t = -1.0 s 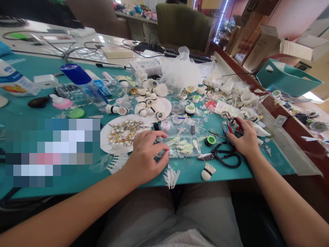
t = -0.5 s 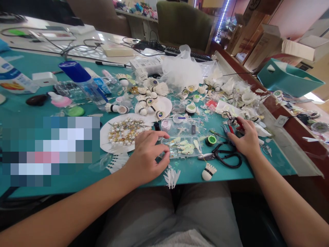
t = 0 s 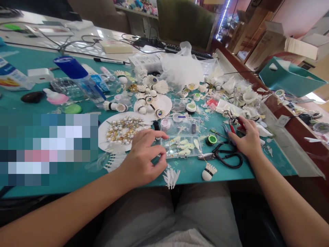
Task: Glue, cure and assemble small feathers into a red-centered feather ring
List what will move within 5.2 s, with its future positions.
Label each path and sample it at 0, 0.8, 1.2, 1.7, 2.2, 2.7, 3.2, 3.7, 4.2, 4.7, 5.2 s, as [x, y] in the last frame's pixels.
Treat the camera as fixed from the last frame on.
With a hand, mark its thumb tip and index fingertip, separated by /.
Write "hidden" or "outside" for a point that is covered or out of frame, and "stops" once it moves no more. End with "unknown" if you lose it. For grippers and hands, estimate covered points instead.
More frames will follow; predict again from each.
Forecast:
small pale feather on a metal pin: hidden hidden hidden hidden [165, 148] [159, 138] [162, 136] [162, 140] [163, 142] [171, 145] [172, 146]
left hand: [163, 152]/[162, 159] [161, 144]/[164, 144] [161, 144]/[161, 147] [158, 147]/[165, 138] [155, 144]/[162, 137] [152, 138]/[154, 130] [154, 138]/[158, 136] [154, 141]/[156, 134] [152, 142]/[157, 138] [154, 142]/[157, 138] [156, 143]/[161, 144]
right hand: [228, 131]/[236, 116] [228, 132]/[236, 117] [228, 131]/[236, 116] [228, 131]/[236, 117] [228, 131]/[236, 117] [228, 132]/[235, 117] [228, 132]/[236, 117] [228, 132]/[236, 118] [230, 132]/[237, 118] [241, 142]/[239, 127] [241, 148]/[239, 136]

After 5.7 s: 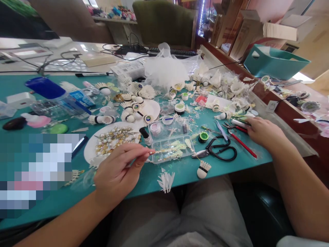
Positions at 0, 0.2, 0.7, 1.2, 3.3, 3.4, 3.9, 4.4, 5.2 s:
white UV lamp stick: [251, 116] [251, 117] [249, 106] [257, 110] [213, 168] [213, 169] [209, 170] stops
small pale feather on a metal pin: [162, 151] [163, 150] [164, 160] [166, 162] hidden hidden [172, 160] stops
left hand: [145, 152]/[153, 152] [146, 154]/[152, 155] [149, 158]/[153, 159] [151, 166]/[153, 164] unknown
right hand: [244, 127]/[242, 127] [244, 126]/[244, 129] [247, 117]/[246, 113] [262, 122]/[243, 121] [201, 173]/[211, 161] [200, 173]/[210, 161] [198, 174]/[207, 162] [197, 176]/[205, 166] [199, 174]/[206, 164]

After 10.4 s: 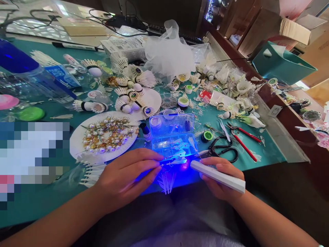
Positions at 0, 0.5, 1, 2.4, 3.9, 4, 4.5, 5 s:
right hand: [204, 174]/[216, 167] [204, 175]/[217, 169] [203, 175]/[216, 170] [202, 175]/[214, 170] [201, 176]/[207, 172] [201, 176]/[206, 173] stops

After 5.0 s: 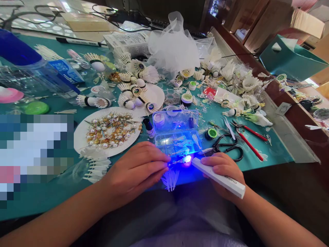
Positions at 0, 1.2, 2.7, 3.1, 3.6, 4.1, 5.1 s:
white UV lamp stick: [219, 178] [271, 125] [228, 135] [226, 136] stops
small pale feather on a metal pin: [184, 159] [181, 164] [178, 158] [174, 165] [167, 169] [167, 165] [171, 165]
left hand: [163, 169]/[168, 169] [163, 171]/[165, 169] [163, 178]/[163, 171] [160, 179]/[160, 174] [143, 178]/[153, 173] [141, 169]/[144, 180] [154, 162]/[163, 169]
right hand: [207, 174]/[209, 172] [255, 125]/[260, 118] [225, 136]/[223, 130] [223, 137]/[221, 130] stops

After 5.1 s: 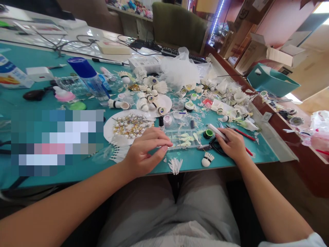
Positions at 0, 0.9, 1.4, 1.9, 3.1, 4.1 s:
red-handled pliers: [244, 139] [244, 139] [238, 137] [249, 126] [203, 185] [198, 183]
small pale feather on a metal pin: [178, 147] [176, 141] [177, 144] [180, 145] [177, 187] [176, 187]
left hand: [167, 144]/[173, 149] [165, 140]/[172, 141] [170, 143]/[173, 143] [173, 147]/[175, 148] [186, 188]/[188, 197] [175, 182]/[176, 196]
right hand: [217, 135]/[215, 130] [223, 131]/[220, 127] [232, 141]/[233, 129] [243, 129]/[246, 118] [212, 174]/[195, 160] [208, 177]/[188, 162]

